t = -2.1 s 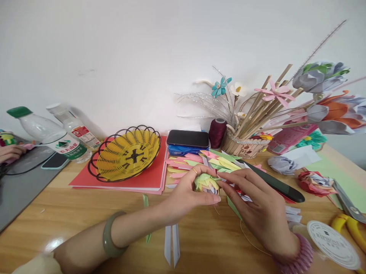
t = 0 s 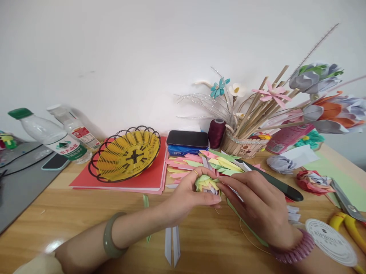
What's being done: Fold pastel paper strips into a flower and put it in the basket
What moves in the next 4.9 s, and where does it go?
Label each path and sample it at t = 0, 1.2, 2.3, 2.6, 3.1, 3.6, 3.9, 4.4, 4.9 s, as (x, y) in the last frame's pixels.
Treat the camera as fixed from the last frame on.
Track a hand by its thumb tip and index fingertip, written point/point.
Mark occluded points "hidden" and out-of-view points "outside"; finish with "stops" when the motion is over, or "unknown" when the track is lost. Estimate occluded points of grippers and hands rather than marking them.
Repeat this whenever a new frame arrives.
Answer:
green, yellow and pink folded paper flower: (206, 185) (207, 184) (206, 186) (207, 186) (206, 186) (210, 187) (211, 186) (210, 177) (208, 176)
left hand: (222, 199)/(215, 179) (224, 197)/(215, 176) (222, 199)/(215, 180) (221, 199)/(216, 180) (221, 198)/(215, 181) (202, 164)/(217, 169) (218, 183)/(220, 172) (218, 187)/(214, 164) (219, 187)/(215, 164)
right hand: (224, 185)/(220, 181) (222, 182)/(219, 182) (222, 184)/(222, 189) (222, 182)/(219, 190) (222, 183)/(221, 189) (225, 183)/(224, 189) (227, 185)/(225, 185) (223, 180)/(219, 186) (221, 180)/(219, 188)

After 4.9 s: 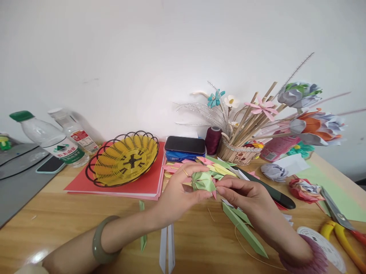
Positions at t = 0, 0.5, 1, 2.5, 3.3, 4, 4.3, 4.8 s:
green, yellow and pink folded paper flower: (204, 183) (203, 182) (203, 183) (205, 192) (206, 193) stops
left hand: (214, 193)/(210, 171) (214, 193)/(209, 171) (212, 193)/(209, 172) (206, 194)/(207, 195) (209, 189)/(209, 192) (206, 188)/(211, 192) (209, 191)/(213, 194) (209, 190)/(211, 194)
right hand: (216, 187)/(213, 194) (216, 188)/(214, 195) (214, 189)/(209, 190) (216, 194)/(213, 201) (217, 202)/(207, 197) (217, 190)/(217, 201) stops

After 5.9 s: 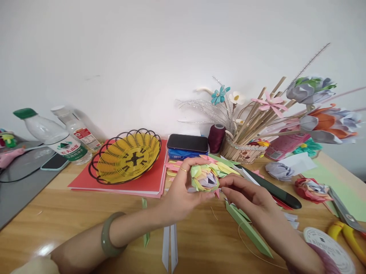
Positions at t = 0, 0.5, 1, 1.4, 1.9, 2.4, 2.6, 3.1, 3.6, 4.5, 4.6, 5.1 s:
green, yellow and pink folded paper flower: (205, 179) (206, 184) (206, 183) (207, 183) (206, 183) (205, 179) (206, 182) (206, 179) (209, 181) (212, 183) (208, 179) (209, 182)
left hand: (217, 197)/(207, 164) (217, 199)/(213, 169) (218, 199)/(212, 168) (218, 199)/(211, 168) (218, 197)/(211, 168) (221, 196)/(208, 165) (219, 198)/(209, 167) (219, 196)/(207, 166) (222, 207)/(212, 166) (222, 200)/(213, 168) (221, 197)/(210, 165) (221, 208)/(210, 160)
right hand: (220, 186)/(217, 192) (217, 188)/(217, 195) (216, 188)/(221, 197) (215, 188)/(218, 197) (216, 187)/(219, 196) (226, 174)/(228, 192) (217, 183)/(218, 191) (224, 175)/(226, 195) (223, 192)/(221, 190) (229, 202)/(224, 199) (234, 193)/(231, 194) (220, 187)/(220, 189)

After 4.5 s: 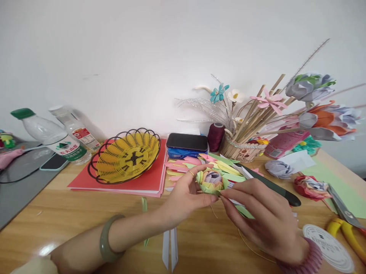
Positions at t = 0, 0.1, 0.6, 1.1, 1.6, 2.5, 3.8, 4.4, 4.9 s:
green, yellow and pink folded paper flower: (211, 181) (208, 178) (208, 180) (206, 181) (210, 190) (209, 194) stops
left hand: (222, 198)/(212, 166) (220, 195)/(210, 163) (220, 206)/(209, 159) (215, 195)/(205, 158) (213, 187)/(210, 166) (225, 212)/(221, 184) (226, 213)/(223, 183) (226, 212)/(221, 182) (228, 215)/(221, 184)
right hand: (228, 200)/(224, 197) (233, 191)/(231, 192) (220, 186)/(219, 188) (224, 189)/(221, 185) (226, 189)/(219, 183) (225, 192)/(224, 193) (232, 202)/(224, 197) (227, 193)/(221, 191) (232, 196)/(225, 190)

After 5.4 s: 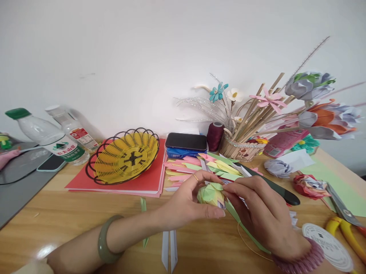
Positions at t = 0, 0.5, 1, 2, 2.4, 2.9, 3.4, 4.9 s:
left hand: (227, 217)/(220, 183) (227, 218)/(220, 184) (226, 212)/(221, 182) (227, 215)/(221, 185) (224, 206)/(217, 182) (224, 204)/(216, 181) (223, 209)/(220, 185) (211, 184)/(220, 183)
right hand: (230, 193)/(223, 187) (227, 191)/(224, 196) (231, 191)/(227, 192) (224, 181)/(229, 195) (220, 184)/(223, 193) (222, 188)/(224, 194) (221, 182)/(226, 194) (225, 170)/(225, 183)

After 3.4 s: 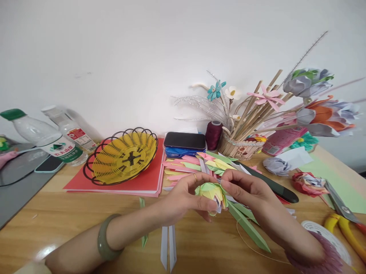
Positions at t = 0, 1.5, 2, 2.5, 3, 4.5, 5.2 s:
green, yellow and pink folded paper flower: (211, 196) (205, 190) (205, 183) (205, 184) (205, 186) (207, 187) (208, 188)
left hand: (221, 208)/(218, 184) (209, 183)/(218, 181) (219, 198)/(210, 174) (222, 200)/(211, 174) (224, 204)/(214, 177) stops
right hand: (219, 180)/(224, 193) (223, 169)/(223, 182) (222, 188)/(218, 185) (223, 187)/(218, 184) (221, 188)/(215, 184) (223, 186)/(221, 182) (226, 188)/(223, 184)

